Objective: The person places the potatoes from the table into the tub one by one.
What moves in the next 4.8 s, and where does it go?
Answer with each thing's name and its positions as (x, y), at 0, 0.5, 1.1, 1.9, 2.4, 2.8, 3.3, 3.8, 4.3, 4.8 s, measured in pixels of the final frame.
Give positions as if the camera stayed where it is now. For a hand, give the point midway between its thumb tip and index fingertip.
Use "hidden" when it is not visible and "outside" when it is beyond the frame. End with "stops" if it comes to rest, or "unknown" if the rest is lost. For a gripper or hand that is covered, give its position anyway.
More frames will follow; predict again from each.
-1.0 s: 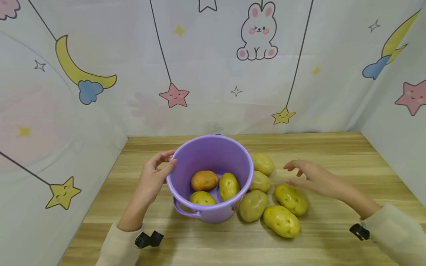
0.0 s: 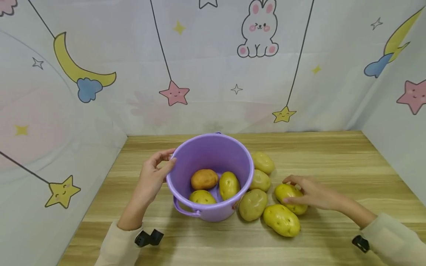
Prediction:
greenish-yellow potato: (291, 199) (291, 199) (290, 199) (292, 198) (292, 196) (294, 194) (297, 191) (301, 187) (303, 186) (305, 184)
right hand: (278, 189) (277, 190) (277, 191) (278, 188) (278, 187) (281, 185) (284, 182) (287, 179) (289, 178) (292, 176)

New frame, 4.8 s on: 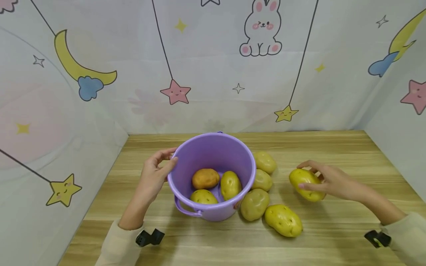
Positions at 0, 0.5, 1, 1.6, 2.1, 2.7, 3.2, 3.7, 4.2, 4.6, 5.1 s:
greenish-yellow potato: (307, 185) (308, 181) (309, 175) (307, 166) (293, 155) (261, 151) (241, 155) (222, 162) (217, 163) (216, 163) (212, 182)
right hand: (294, 177) (294, 172) (296, 166) (294, 158) (281, 146) (249, 142) (229, 149) (212, 155) (206, 156) (205, 155) (211, 151)

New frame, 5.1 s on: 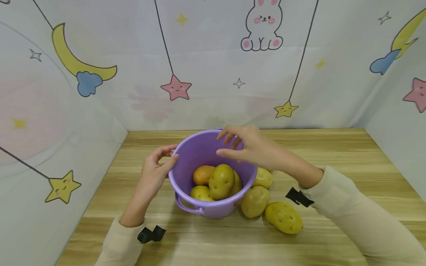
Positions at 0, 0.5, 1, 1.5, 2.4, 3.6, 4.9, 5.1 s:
large bright yellow potato: (284, 217) (284, 217) (284, 217) (284, 217) (284, 217) (284, 217) (291, 209) (294, 205)
right hand: (215, 148) (236, 141) (255, 142) (271, 150) (278, 180) (269, 213) (277, 205) (280, 199)

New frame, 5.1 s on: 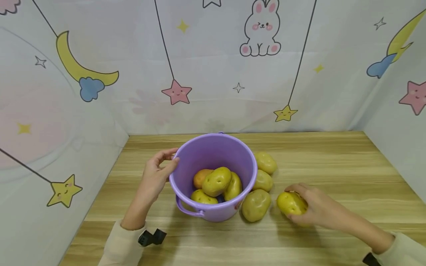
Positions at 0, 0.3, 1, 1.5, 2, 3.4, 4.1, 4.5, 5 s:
large bright yellow potato: (295, 208) (299, 203) (303, 200) (305, 198) (306, 198) (308, 193) (308, 181) (302, 168) (291, 155)
right hand: (280, 202) (285, 197) (288, 193) (290, 191) (292, 191) (294, 186) (294, 175) (289, 163) (277, 150)

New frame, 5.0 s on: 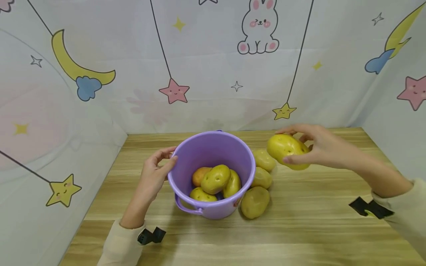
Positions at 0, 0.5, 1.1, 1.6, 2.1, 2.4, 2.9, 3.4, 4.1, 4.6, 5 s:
large bright yellow potato: (289, 151) (259, 150) (233, 158) (216, 195) stops
right hand: (275, 147) (245, 146) (219, 158) (214, 159) (228, 152) (238, 147) (251, 142) (256, 143) (254, 146) (251, 149) (249, 153)

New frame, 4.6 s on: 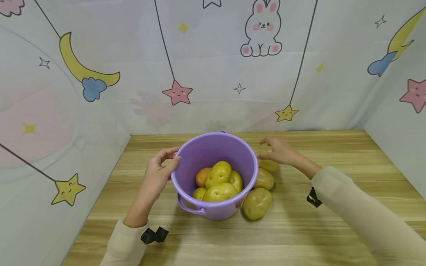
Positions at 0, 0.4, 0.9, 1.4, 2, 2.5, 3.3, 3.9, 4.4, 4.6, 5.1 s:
pale yellow potato: (266, 162) (267, 160) (266, 160) (267, 159) (269, 159) (273, 156) (279, 141) (265, 132) (247, 135) (240, 139) (226, 150)
right hand: (254, 149) (251, 153) (252, 156) (252, 156) (256, 152) (259, 150) (264, 137) (249, 129) (231, 133) (224, 137) (210, 149)

